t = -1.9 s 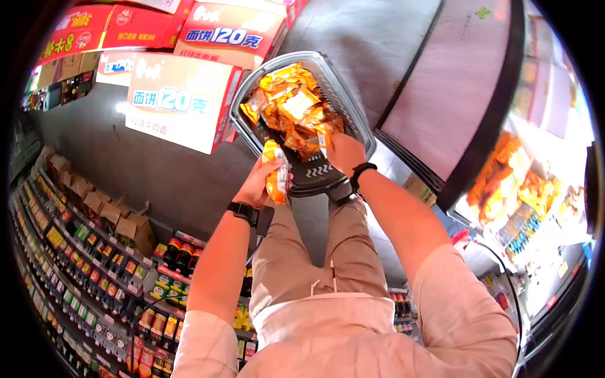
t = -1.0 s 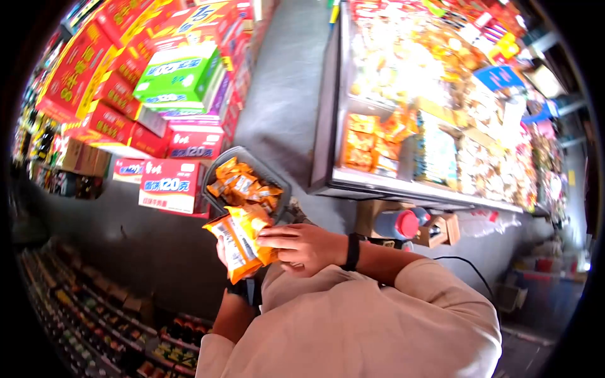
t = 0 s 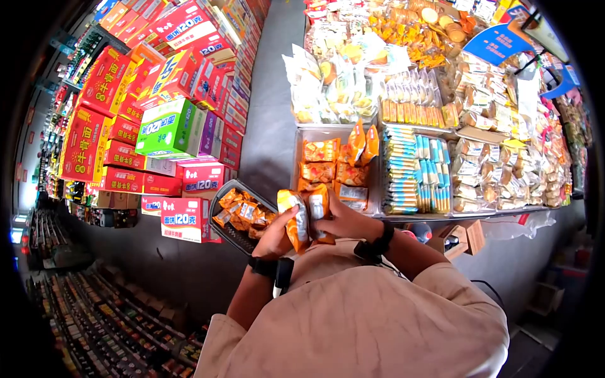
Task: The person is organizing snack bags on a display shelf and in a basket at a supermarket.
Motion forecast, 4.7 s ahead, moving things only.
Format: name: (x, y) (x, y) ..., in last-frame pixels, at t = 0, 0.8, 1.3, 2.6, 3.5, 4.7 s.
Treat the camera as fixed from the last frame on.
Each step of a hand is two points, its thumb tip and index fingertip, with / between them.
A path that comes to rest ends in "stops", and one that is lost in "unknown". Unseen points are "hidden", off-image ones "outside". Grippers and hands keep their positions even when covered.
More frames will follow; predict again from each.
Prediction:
orange snack bag: (294, 219) (336, 146) (346, 144) stops
orange snack bag: (320, 214) (358, 175) (383, 189) (274, 144) (307, 166) (331, 132)
left hand: (296, 204)/(308, 197) (331, 130)/(343, 134) (347, 156)/(341, 131) (279, 151)/(283, 138) (311, 172)/(328, 175) (326, 132)/(333, 136)
right hand: (315, 222)/(318, 186) (371, 184)/(371, 180) (395, 195)/(393, 190) (312, 169)/(311, 154) (325, 177)/(323, 154) (339, 163)/(336, 156)

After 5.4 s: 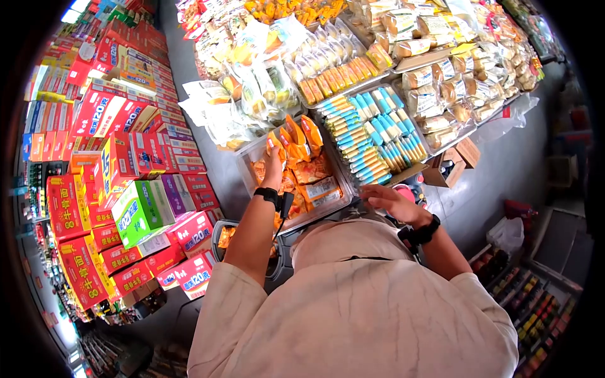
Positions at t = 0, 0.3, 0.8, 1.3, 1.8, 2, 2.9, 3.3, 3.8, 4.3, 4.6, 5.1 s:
orange snack bag: hidden hidden hidden hidden hidden hidden hidden (264, 237) (264, 237) (264, 237) (247, 247) (237, 269)
left hand: (276, 142)/(272, 145) (275, 142)/(277, 144) (292, 152)/(263, 141) (294, 148)/(271, 139) (291, 159)/(280, 148) (293, 159)/(278, 145) (301, 342)/(303, 342) (263, 328)/(265, 329) (250, 269)/(251, 271) (256, 265)/(258, 265) (252, 259)/(262, 261) (238, 269)/(237, 266)
right hand: (371, 199)/(362, 188) (360, 208)/(355, 197) (367, 200)/(361, 189) (389, 198)/(381, 188) (381, 201)/(372, 189) (360, 209)/(353, 198) (274, 308)/(273, 304) (274, 292)/(275, 290) (283, 244)/(281, 245) (266, 236)/(269, 231) (250, 248)/(253, 247) (245, 250)/(247, 249)

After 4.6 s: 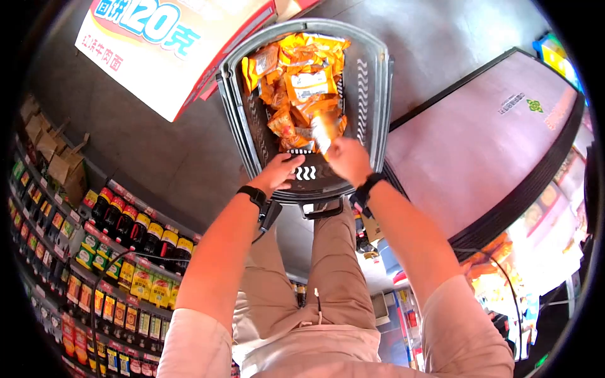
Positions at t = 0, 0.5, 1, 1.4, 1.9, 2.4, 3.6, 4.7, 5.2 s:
orange snack bag: (324, 129) (269, 143) (238, 180) (260, 312) outside outside (468, 362) (495, 342) (489, 364)
orange snack bag: (283, 123) (282, 129) (282, 136) (411, 271) outside outside (463, 371) (492, 357) (504, 349)
left hand: (302, 153)/(291, 155) (282, 157)/(271, 131) (249, 187)/(236, 162) (277, 334)/(271, 299) outside outside (452, 372)/(473, 357) (494, 353)/(503, 332) (488, 370)/(493, 360)
right hand: (332, 146)/(335, 148) (308, 117)/(308, 118) (283, 141)/(291, 130) (417, 269)/(403, 230) outside outside (462, 372)/(477, 360) (500, 354)/(501, 348) (502, 354)/(507, 344)

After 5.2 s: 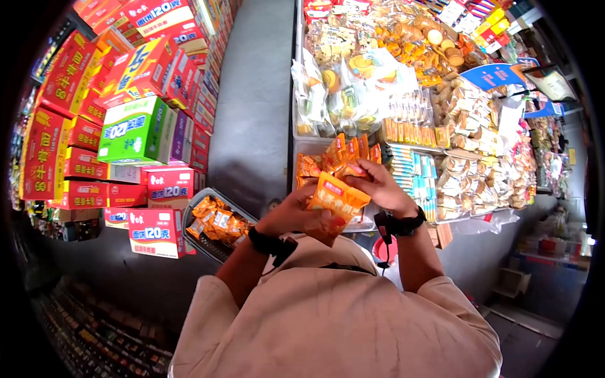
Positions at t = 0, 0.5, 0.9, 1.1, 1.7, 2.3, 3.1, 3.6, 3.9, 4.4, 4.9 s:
orange snack bag: (336, 205) (292, 209) (260, 197) (262, 191) (271, 176) (328, 185) (309, 151) stops
orange snack bag: (348, 174) (326, 209) (326, 155) (326, 151) (319, 156) (328, 148) stops
left hand: (329, 210)/(339, 196) (288, 207)/(295, 202) (248, 192)/(260, 189) (253, 184)/(263, 182) (268, 165)/(276, 171) (314, 185)/(303, 168) (311, 154)/(313, 147) (315, 153)/(316, 147) (314, 154)/(314, 147) (312, 149)/(309, 148) (307, 148)/(306, 147)
right hand: (348, 178)/(344, 167) (339, 191)/(336, 187) (339, 145)/(346, 147) (327, 143)/(338, 142) (325, 146)/(340, 134) (337, 181)/(337, 183) (313, 150)/(320, 153) (315, 153)/(324, 157) (316, 156)/(321, 160) (355, 206)/(359, 195) (359, 214)/(366, 199)

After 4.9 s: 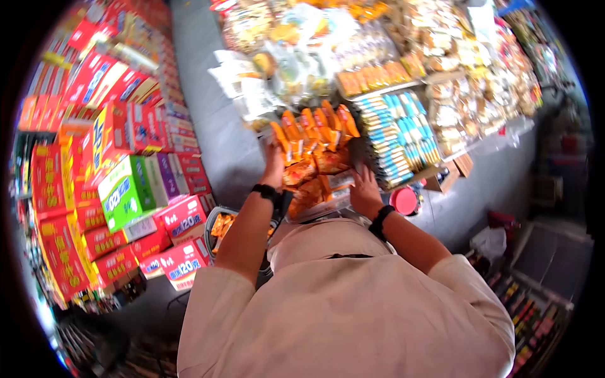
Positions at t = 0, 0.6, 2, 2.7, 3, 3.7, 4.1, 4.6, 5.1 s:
orange snack bag: (281, 141) (269, 145) hidden hidden hidden hidden hidden hidden (273, 151)
orange snack bag: hidden hidden (270, 227) (270, 227) (268, 231) (237, 297) (241, 305) (244, 317) (285, 296)
left hand: (274, 139)/(275, 137) (295, 144)/(288, 137) (279, 323)/(281, 322) (262, 270)/(253, 272) (263, 268)/(252, 274) (234, 305)/(228, 299) (241, 321)/(234, 311) (256, 344)/(246, 328) (304, 296)/(281, 286)
right hand: (350, 185)/(352, 167) (351, 183)/(349, 174) (285, 291)/(285, 289) (256, 239)/(253, 235) (252, 230)/(250, 228) (225, 299)/(225, 296) (234, 317)/(231, 308) (255, 328)/(246, 321) (303, 294)/(284, 282)

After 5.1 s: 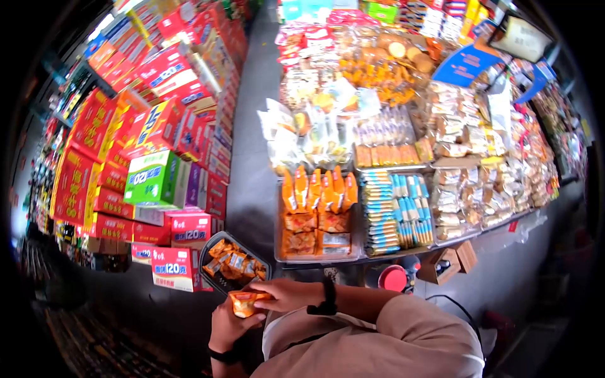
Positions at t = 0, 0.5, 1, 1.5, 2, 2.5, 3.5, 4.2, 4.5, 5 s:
orange snack bag: (247, 303) (266, 238) (285, 177) (285, 190) (292, 192) (290, 194) (286, 197) (286, 191) stops
left hand: (262, 310)/(247, 293) (266, 262)/(261, 235) (273, 187)/(272, 172) (283, 200)/(276, 187) (291, 204)/(277, 185) (292, 207)/(280, 190) (285, 204)/(293, 201) (284, 185)/(294, 183) (283, 196)/(292, 193) (266, 252)/(272, 250)
right hand: (261, 301)/(251, 285) (256, 250)/(258, 227) (276, 172)/(290, 168) (278, 189)/(288, 176) (283, 190)/(291, 180) (280, 194)/(294, 190) (288, 195)/(280, 181) (289, 198)/(284, 182) (288, 201)/(282, 178) (341, 262)/(339, 247)

